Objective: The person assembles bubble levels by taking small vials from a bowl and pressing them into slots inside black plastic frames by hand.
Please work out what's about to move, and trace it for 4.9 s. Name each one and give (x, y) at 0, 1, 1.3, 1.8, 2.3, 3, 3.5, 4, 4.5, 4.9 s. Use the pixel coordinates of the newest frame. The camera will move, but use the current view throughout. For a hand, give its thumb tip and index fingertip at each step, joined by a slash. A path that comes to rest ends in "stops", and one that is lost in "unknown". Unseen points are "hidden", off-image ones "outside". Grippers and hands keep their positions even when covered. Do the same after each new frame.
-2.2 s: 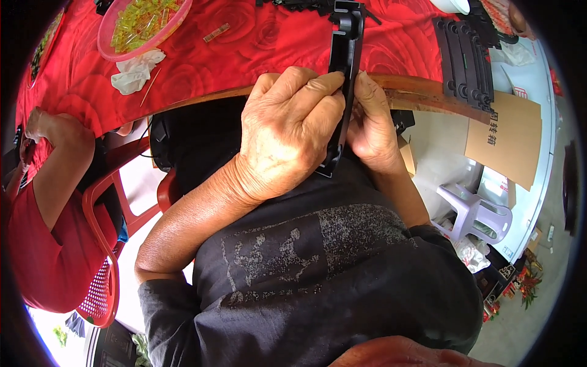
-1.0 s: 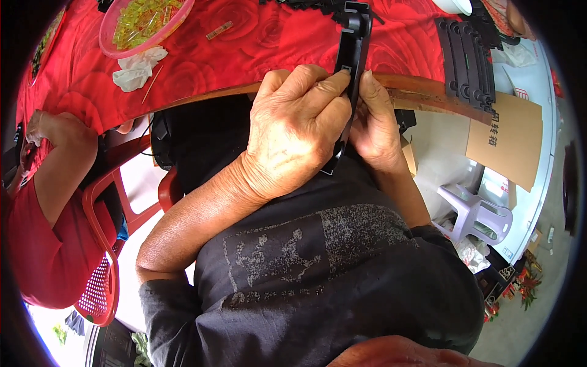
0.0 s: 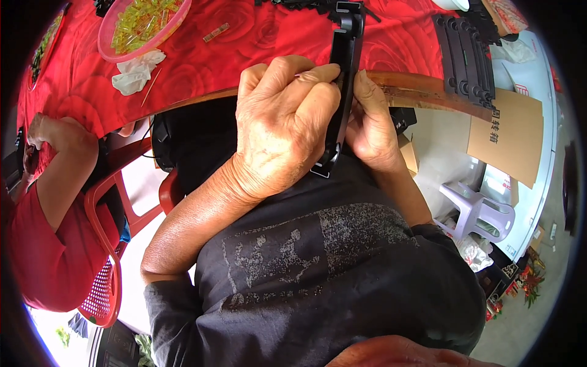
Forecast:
black plastic level frame: (345, 88) (349, 88) (346, 86) (344, 88) (325, 107) (311, 121) (312, 120) stops
left hand: (324, 110)/(331, 95) (333, 128)/(334, 116) (325, 112)/(337, 100) (323, 71)/(327, 53) (311, 97)/(294, 88) (284, 112)/(278, 104) (282, 103)/(278, 102) (294, 112)/(289, 112) (297, 114)/(290, 111) (299, 114)/(289, 114)
right hand: (360, 71)/(334, 71) (363, 79)/(339, 79) (360, 69)/(334, 71) (369, 65)/(337, 71) (331, 71)/(308, 88) (333, 146)/(313, 116) (334, 138)/(317, 108) (334, 137)/(317, 103) (335, 130)/(315, 98) (332, 131)/(316, 107)

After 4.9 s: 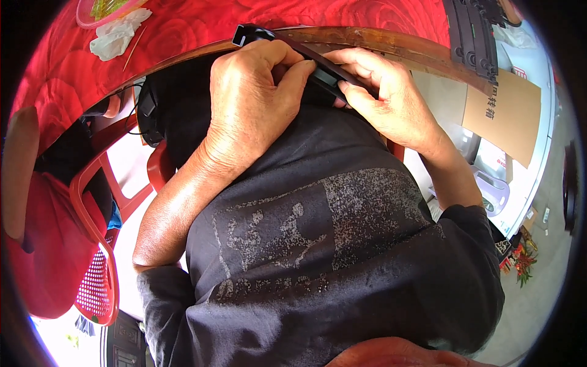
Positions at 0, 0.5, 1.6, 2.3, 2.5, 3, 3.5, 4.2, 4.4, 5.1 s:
black plastic level frame: (321, 71) (323, 72) (328, 67) (330, 61) (330, 58) (326, 36) (322, 32) (327, 33) stops
left hand: (307, 68)/(295, 68) (311, 71)/(297, 71) (315, 68)/(301, 69) (318, 59)/(306, 59) (316, 59)/(307, 58) (311, 33)/(301, 36) (304, 24)/(295, 23) (313, 27)/(300, 29) stops
right hand: (342, 88)/(324, 61) (345, 86)/(324, 61) (335, 81)/(325, 60) (329, 74)/(325, 72) (327, 74)/(326, 76) (323, 51)/(326, 58) (329, 48)/(324, 50) (344, 53)/(328, 45) (346, 52)/(329, 41) (346, 54)/(329, 39)

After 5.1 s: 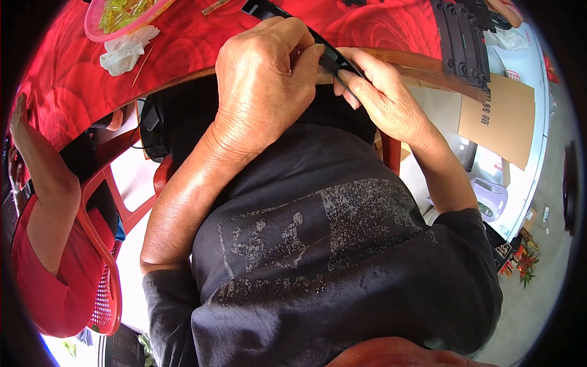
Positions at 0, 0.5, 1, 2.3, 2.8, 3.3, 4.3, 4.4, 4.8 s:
black plastic level frame: (327, 55) (330, 56) (342, 65) (349, 59) (362, 66) (358, 60) (342, 55) stops
left hand: (315, 53)/(303, 53) (317, 56)/(304, 48) (322, 65)/(302, 56) (364, 38)/(340, 31) (332, 54)/(325, 49) (332, 49)/(326, 46) (325, 51)/(311, 48) (325, 53)/(313, 49) (331, 52)/(317, 49)
right hand: (343, 75)/(326, 60) (346, 75)/(329, 59) (346, 76)/(331, 57) (339, 66)/(337, 64) (340, 66)/(339, 72) (343, 63)/(339, 69) (352, 75)/(342, 71) stops

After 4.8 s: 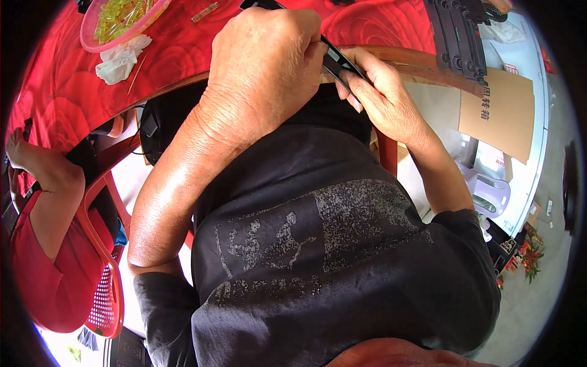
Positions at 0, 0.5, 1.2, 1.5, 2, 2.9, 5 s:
black plastic level frame: (331, 56) (333, 57) (335, 56) (338, 57) (341, 55) (343, 41) (312, 34)
left hand: (317, 51)/(302, 49) (314, 48)/(304, 47) (318, 46)/(306, 46) (319, 47)/(308, 47) (320, 47)/(313, 47) (327, 45)/(313, 40) (308, 42)/(303, 53)
right hand: (343, 75)/(333, 68) (344, 77)/(333, 69) (345, 76)/(336, 69) (344, 76)/(338, 72) (338, 69)/(337, 74) (337, 59)/(339, 70) (371, 38)/(341, 35)

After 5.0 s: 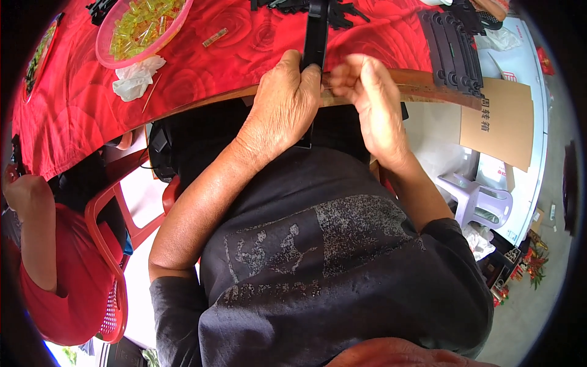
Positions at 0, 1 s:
black plastic level frame: (314, 60) (330, 73)
left hand: (310, 68)/(306, 78) (317, 90)/(322, 100)
right hand: (368, 63)/(341, 60) (369, 30)/(328, 23)

